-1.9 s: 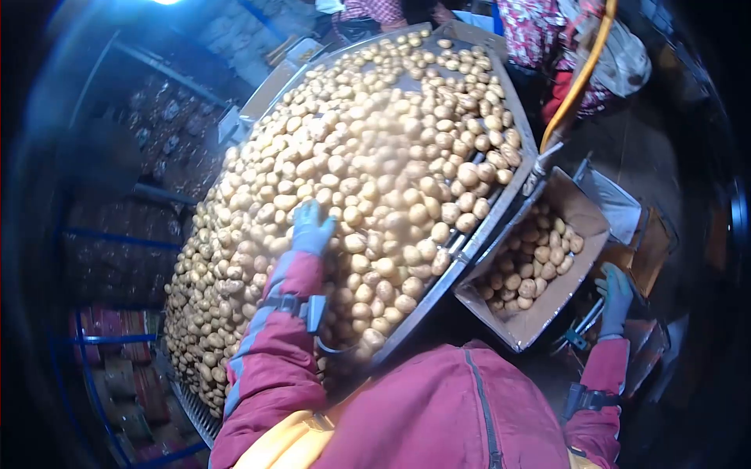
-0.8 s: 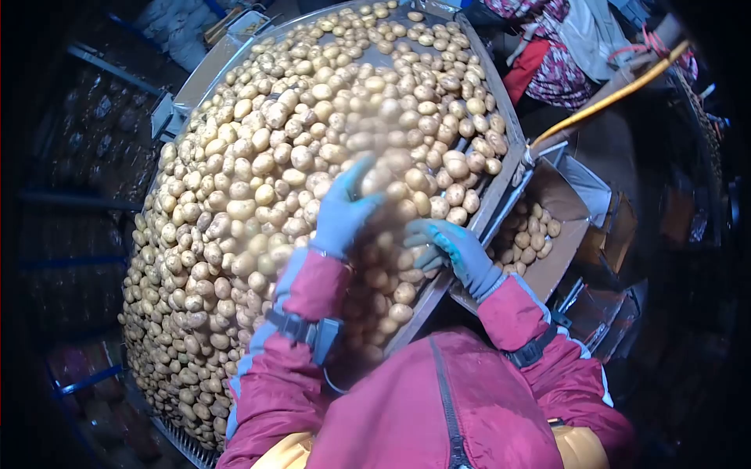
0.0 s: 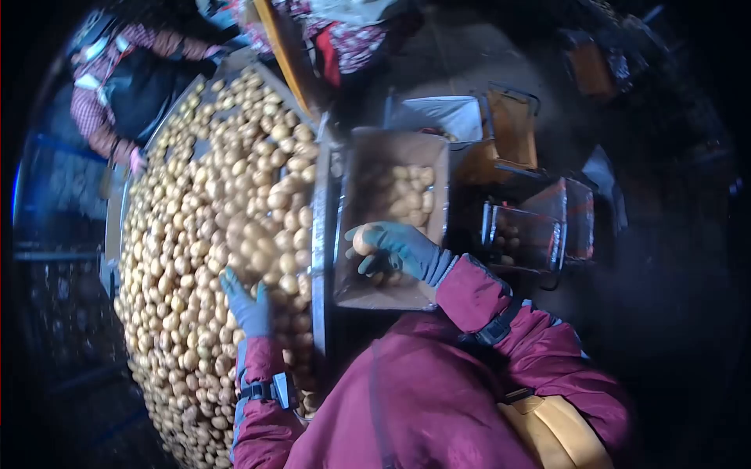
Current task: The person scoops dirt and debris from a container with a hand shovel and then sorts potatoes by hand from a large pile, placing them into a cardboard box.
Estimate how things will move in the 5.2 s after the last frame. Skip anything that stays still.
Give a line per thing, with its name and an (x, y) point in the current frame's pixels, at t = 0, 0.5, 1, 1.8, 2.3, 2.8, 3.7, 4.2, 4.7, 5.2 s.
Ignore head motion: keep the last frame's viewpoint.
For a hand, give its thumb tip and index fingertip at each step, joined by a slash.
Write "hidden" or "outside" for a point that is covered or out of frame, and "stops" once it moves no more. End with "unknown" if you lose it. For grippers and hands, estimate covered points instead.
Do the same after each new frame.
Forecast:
round tan potato: (364, 240) (482, 196) (533, 185) (585, 224) hidden hidden hidden hidden hidden hidden
left hand: (260, 285)/(227, 268) (262, 280)/(230, 262) (260, 279)/(229, 262) (259, 279)/(229, 262) (236, 263)/(209, 248) (251, 287)/(221, 261) (243, 301)/(229, 284) (231, 313)/(211, 298) (205, 277)/(196, 270) (209, 278)/(204, 278)
right hand: (369, 235)/(354, 237) (490, 190)/(478, 189) (534, 185)/(530, 179) (578, 229)/(569, 228) (333, 222)/(322, 221) (274, 190)/(273, 188) (271, 190)/(273, 186) (284, 197)/(279, 186) (272, 204)/(267, 194) (267, 205)/(272, 202)

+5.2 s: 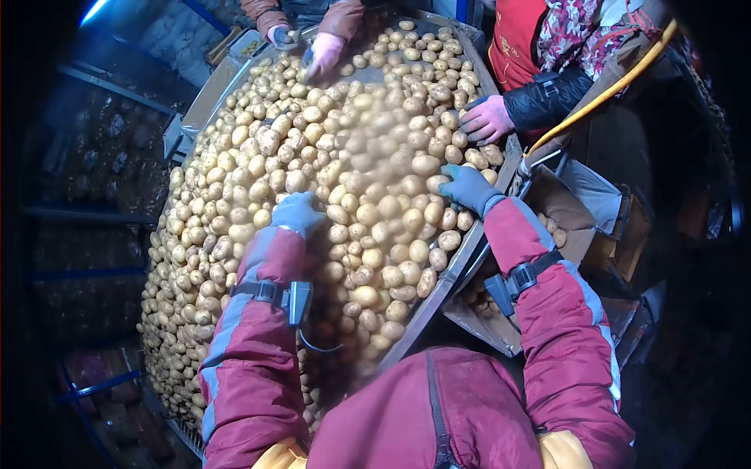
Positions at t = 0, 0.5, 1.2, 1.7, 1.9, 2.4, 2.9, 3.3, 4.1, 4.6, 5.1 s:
oval tan potato: (438, 184) (423, 182) (476, 295) (488, 305) (483, 302) (413, 291) hidden hidden hidden hidden hidden
large long yellow potato: hidden hidden hidden hidden hidden hidden hidden (335, 169) (335, 147) stops
left hand: (323, 215)/(315, 210) (327, 215)/(325, 203) (410, 255)/(417, 230) (354, 230)/(345, 213) (346, 308)/(311, 269) (361, 309)/(316, 275) (371, 277)/(330, 246) (350, 212)/(319, 182) (312, 288)/(290, 263) (351, 247)/(345, 226) (344, 303)/(342, 295)
right hand: (438, 184)/(439, 181) (421, 186)/(421, 184) (461, 269)/(443, 266) (478, 278)/(460, 280) (480, 278)/(463, 269) (423, 277)/(408, 273) (389, 320)/(378, 313) (375, 285)/(368, 273) (407, 287)/(396, 283) (419, 275)/(409, 278) (420, 276)/(407, 280)

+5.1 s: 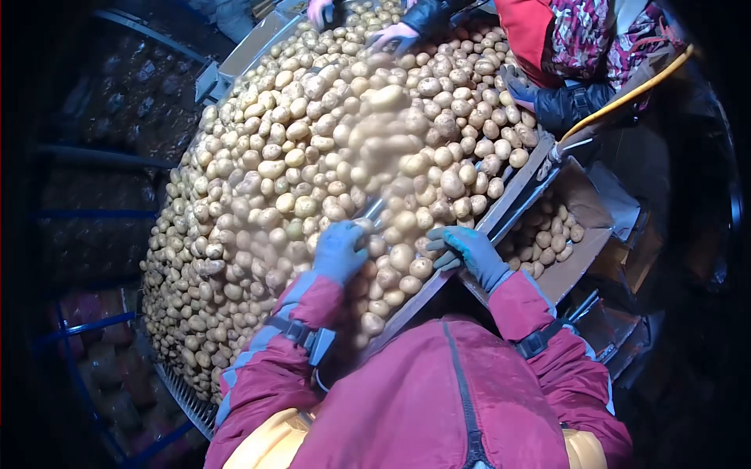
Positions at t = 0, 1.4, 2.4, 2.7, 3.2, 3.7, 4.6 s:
oblong tan potato: hidden (439, 248) (450, 259) (454, 259) (490, 280) (533, 293) (499, 274)
oblong pale yellow potato: hidden hidden (358, 165) (384, 205) (478, 252) (525, 266) (486, 248)
left hand: (366, 251)/(365, 242) (388, 170)/(381, 156) (368, 174)/(362, 151) (373, 198)/(389, 192) (478, 271)/(476, 229) (485, 262)/(484, 237) (461, 220)/(475, 190)
right hand: (447, 232)/(433, 235) (439, 226)/(423, 235) (445, 234)/(428, 234) (453, 229)/(430, 232) (488, 243)/(472, 251) (544, 260)/(521, 265) (504, 240)/(486, 243)

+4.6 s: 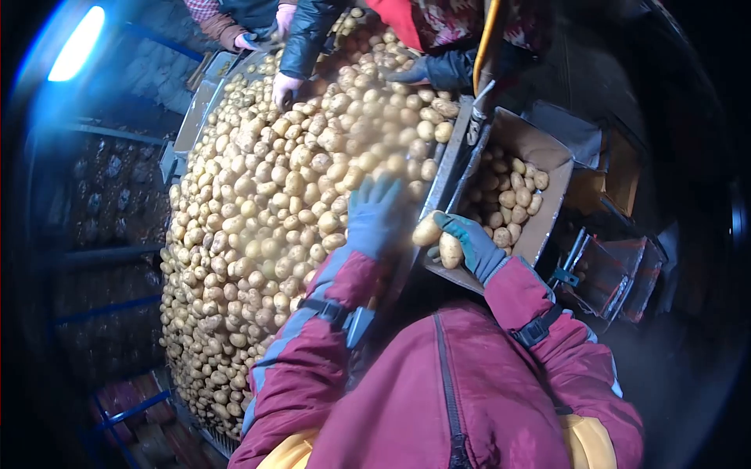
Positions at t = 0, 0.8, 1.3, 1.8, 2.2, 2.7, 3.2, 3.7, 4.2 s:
oblong tan potato: (451, 250) (441, 239) (471, 264) (490, 278) (571, 267) (607, 290) hidden hidden hidden
oblong pale yellow potato: (427, 230) (416, 219) (456, 243) (489, 256) (581, 248) (617, 276) hidden hidden hidden
large tan potato: hidden hidden (432, 235) (424, 238) (417, 240) hidden hidden hidden hidden
left hand: (396, 212)/(397, 180) (362, 237)/(352, 210) (427, 240)/(425, 216) (487, 265)/(483, 236) (422, 253)/(414, 223) (412, 274)/(398, 244) (415, 274)/(397, 243) (323, 259)/(297, 239) (320, 233)/(301, 219)
right hand: (441, 215)/(429, 225) (432, 203)/(421, 213) (467, 223)/(447, 231) (488, 233)/(475, 252) (593, 232)/(572, 235) (627, 266)/(616, 267) (621, 256)/(612, 254) (457, 192)/(443, 208) (359, 231)/(358, 247)

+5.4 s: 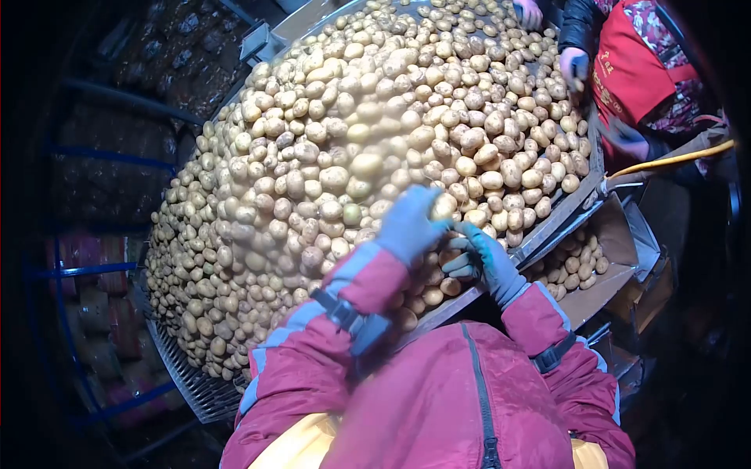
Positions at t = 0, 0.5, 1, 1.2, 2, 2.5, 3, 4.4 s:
round yellow potato: (444, 208) (510, 245) (590, 285) (606, 309) (634, 321) hidden hidden hidden
oval speckled potato: hidden hidden (360, 162) (351, 161) (420, 261) (441, 269) (415, 320) (427, 325)
left hand: (449, 221)/(442, 195) (350, 187)/(344, 165) (345, 187)/(328, 173) (343, 187)/(328, 171) (417, 225)/(440, 241) (429, 238)/(456, 248) (384, 294)/(387, 280) (333, 257)/(325, 252)
right hand: (466, 227)/(447, 236) (513, 256)/(495, 227) (596, 287)/(583, 281) (612, 312)/(603, 302) (636, 321)/(629, 316) (631, 309)/(619, 299) (409, 294)/(394, 299) (417, 304)/(404, 299)

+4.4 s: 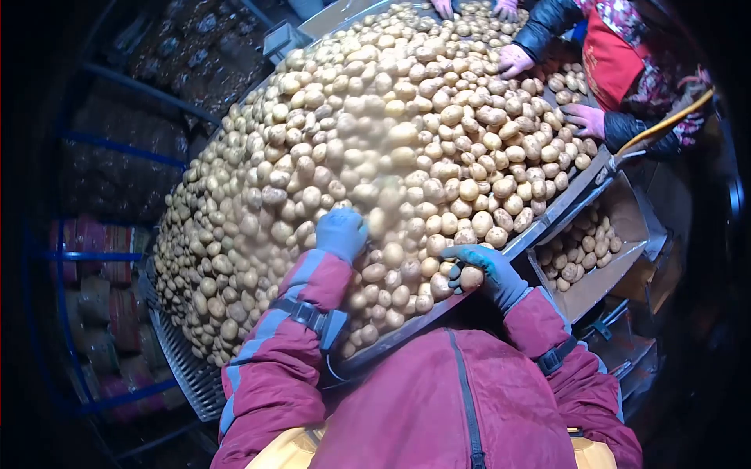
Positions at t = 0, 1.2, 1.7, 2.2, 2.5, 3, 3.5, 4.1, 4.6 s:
oval speckled potato: (471, 278) (616, 318) (636, 338) (654, 322) (659, 295) (624, 264) (528, 222) hidden hidden
small yellow potato: hidden (619, 297) (646, 321) (684, 289) hidden hidden hidden hidden hidden
left hand: (369, 221)/(360, 217) (528, 240)/(534, 210) (430, 224)/(426, 187) (430, 222)/(426, 188) (433, 224)/(433, 187) (445, 230)/(437, 205) (352, 231)/(354, 216) (389, 208)/(387, 195) (395, 233)/(389, 210)
right hand: (460, 255)/(446, 254) (631, 291)/(612, 287) (654, 318)/(640, 312) (674, 305)/(659, 297) (676, 288)/(663, 272) (634, 257)/(626, 244) (545, 219)/(534, 214) (454, 259)/(442, 254) (431, 245)/(425, 236)

